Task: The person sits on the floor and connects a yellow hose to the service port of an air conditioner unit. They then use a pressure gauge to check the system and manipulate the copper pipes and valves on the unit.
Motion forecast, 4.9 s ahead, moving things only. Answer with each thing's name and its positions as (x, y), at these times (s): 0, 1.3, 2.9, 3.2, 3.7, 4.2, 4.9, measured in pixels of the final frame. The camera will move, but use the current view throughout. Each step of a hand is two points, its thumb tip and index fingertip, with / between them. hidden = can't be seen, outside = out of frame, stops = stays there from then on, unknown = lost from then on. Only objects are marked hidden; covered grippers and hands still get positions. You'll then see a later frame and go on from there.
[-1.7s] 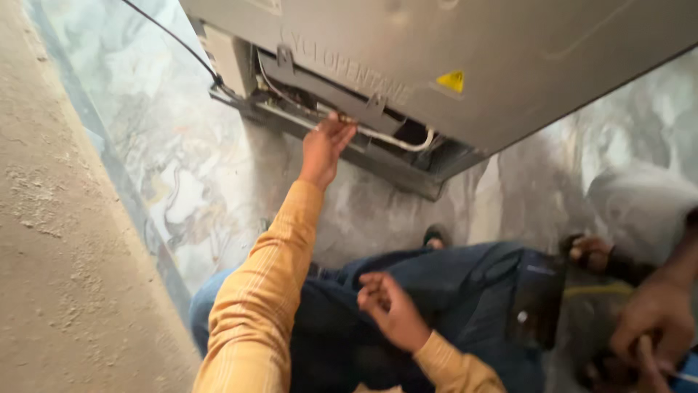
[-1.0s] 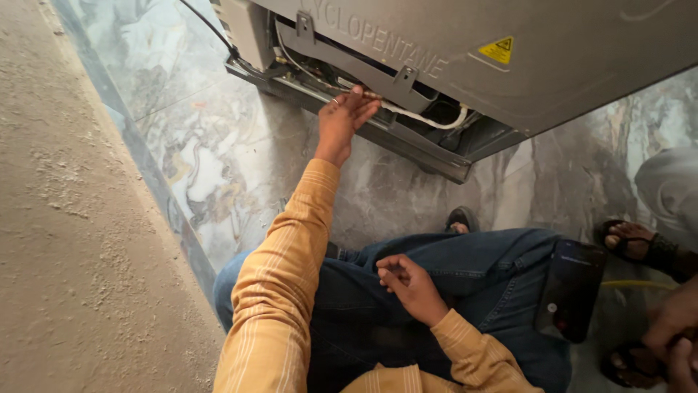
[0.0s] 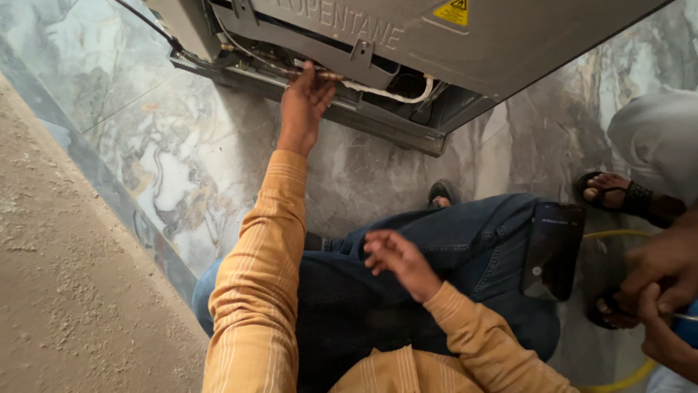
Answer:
blue pressure gauge: (688, 326) (688, 326) (688, 326) (688, 326) (697, 323) outside outside
yellow hose: (616, 234) (616, 234) (616, 234) (616, 234) (616, 234) (616, 234) (647, 341)
left hand: (308, 66)/(318, 67) (302, 85)/(317, 77) (279, 121)/(279, 114) (295, 126)/(289, 121) (356, 152)/(350, 141) (594, 368)/(609, 326) outside
right hand: (377, 244)/(368, 238) (468, 184)/(429, 170) (601, 344)/(608, 345) (694, 357)/outside (652, 343)/(660, 341) outside outside

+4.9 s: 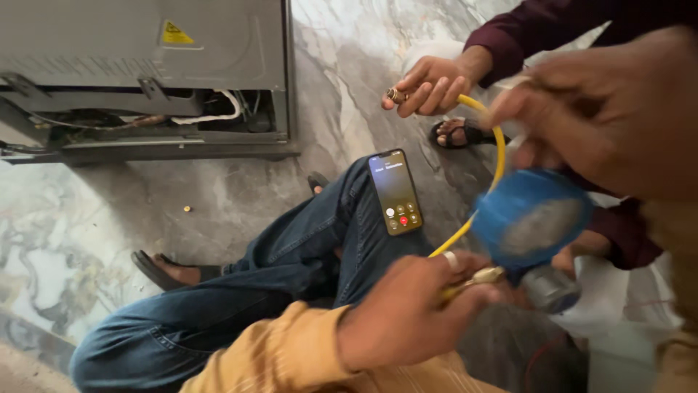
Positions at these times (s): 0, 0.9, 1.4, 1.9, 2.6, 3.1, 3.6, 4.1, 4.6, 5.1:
blue pressure gauge: (534, 227) (220, 184) (250, 175) (246, 184) stops
yellow hose: (480, 214) (364, 324) (373, 317) (258, 309) (247, 284) (247, 300) (235, 316) (229, 324) (100, 321) (49, 245)
left hand: (491, 297)/(493, 273) (231, 208)/(237, 207) (268, 187)/(265, 195) (171, 182)/(200, 174) outside outside outside (11, 176)/(11, 185) unknown
right hand: (519, 122)/(499, 103) (447, 114)/(446, 117) (419, 199)/(401, 214) (197, 245)/(196, 244) (245, 235)/(240, 228) (188, 240)/(195, 237) (169, 250)/(175, 243) (133, 251)/(133, 269) outside (22, 309)/(24, 307)

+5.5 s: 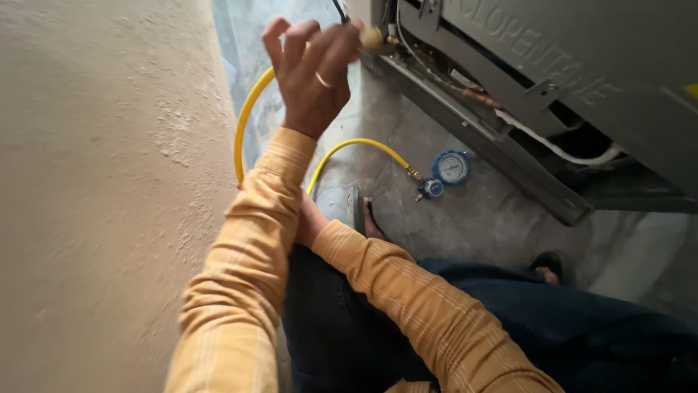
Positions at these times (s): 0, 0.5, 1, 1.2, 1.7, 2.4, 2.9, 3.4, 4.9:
yellow hose: (314, 180) (307, 183) (296, 196) (293, 193) (289, 194) (285, 199) stops
left hand: (354, 39)/(357, 23) (353, 31)/(353, 38) (360, 30)/(353, 41) (360, 29)/(356, 40) (369, 27)/(361, 38) (370, 26)/(362, 37) (373, 24)/(362, 40) (373, 28)/(362, 41) (377, 21)/(360, 39)
right hand: (280, 190)/(267, 184) (328, 167)/(325, 165) (362, 71)/(360, 67) (370, 47)/(361, 46) (382, 35)/(373, 35) (380, 41)/(378, 36) stops

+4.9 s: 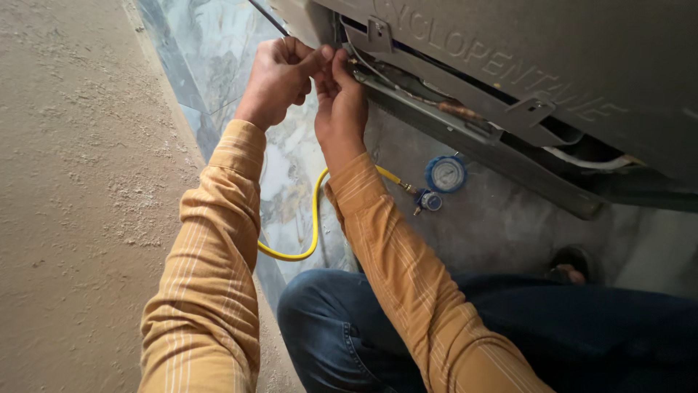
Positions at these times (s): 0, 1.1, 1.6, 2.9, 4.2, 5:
left hand: (328, 50)/(316, 72) (327, 49)/(319, 68) (331, 52)/(319, 73) (320, 62)/(317, 67) stops

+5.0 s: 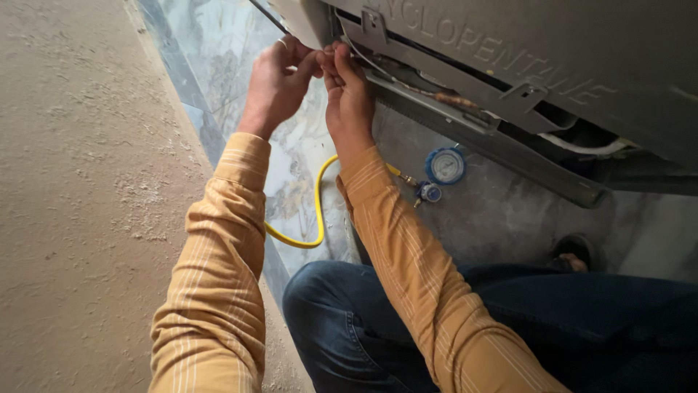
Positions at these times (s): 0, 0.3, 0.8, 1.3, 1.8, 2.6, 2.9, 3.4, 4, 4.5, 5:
blue pressure gauge: (443, 170) (443, 170) (443, 170) (448, 170) (454, 186) (461, 202) stops
yellow hose: (292, 242) (290, 245) (309, 261) (318, 263) (312, 261) (310, 259) (310, 260) (319, 265) (292, 253) (301, 257) (300, 255)
left hand: (318, 53)/(315, 57) (322, 53)/(320, 45) (333, 63)/(332, 67) (328, 57)/(324, 56) (325, 71)/(326, 52) (330, 58)/(325, 61) (323, 72)/(324, 51) (321, 68)/(322, 42) (328, 32)/(338, 43) (332, 31)/(340, 35) (334, 40)/(337, 37)
right hand: (343, 51)/(339, 45) (344, 89)/(338, 77) (426, 185)/(417, 178) (417, 195)/(444, 187) (420, 207)/(445, 200) (428, 222)/(454, 216) stops

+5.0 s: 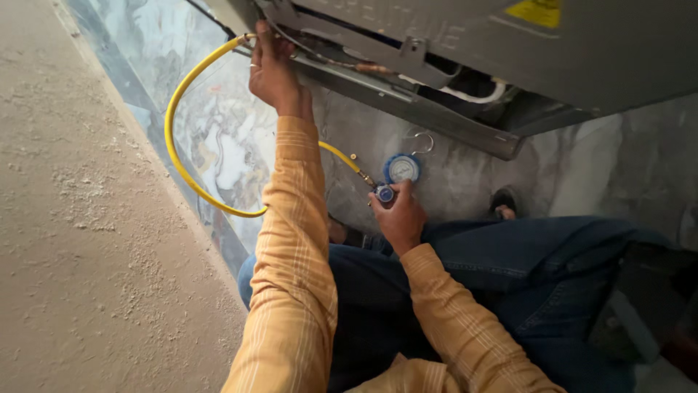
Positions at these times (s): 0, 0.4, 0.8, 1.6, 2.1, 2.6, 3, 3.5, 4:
blue pressure gauge: (399, 174) (400, 182) (400, 181) (393, 183) (393, 183) (401, 183) (432, 218) (426, 229) (419, 234)
yellow hose: (232, 211) (231, 215) (236, 218) (217, 224) (247, 221) stops
left hand: (262, 28)/(270, 29) (269, 37)/(276, 34) (272, 35)/(276, 30) (267, 42)/(277, 37) (341, 84)/(348, 93) (406, 199)/(381, 180) (428, 251)/(419, 194) (419, 256)/(408, 218) (417, 264)/(410, 200)
right hand: (370, 196)/(394, 187) (370, 203)/(393, 195) (370, 216)/(403, 189) (387, 282)/(402, 253) (394, 274)/(404, 258) (401, 276)/(412, 257) (399, 274)/(410, 261) (395, 268)/(407, 264) (393, 262)/(400, 239)

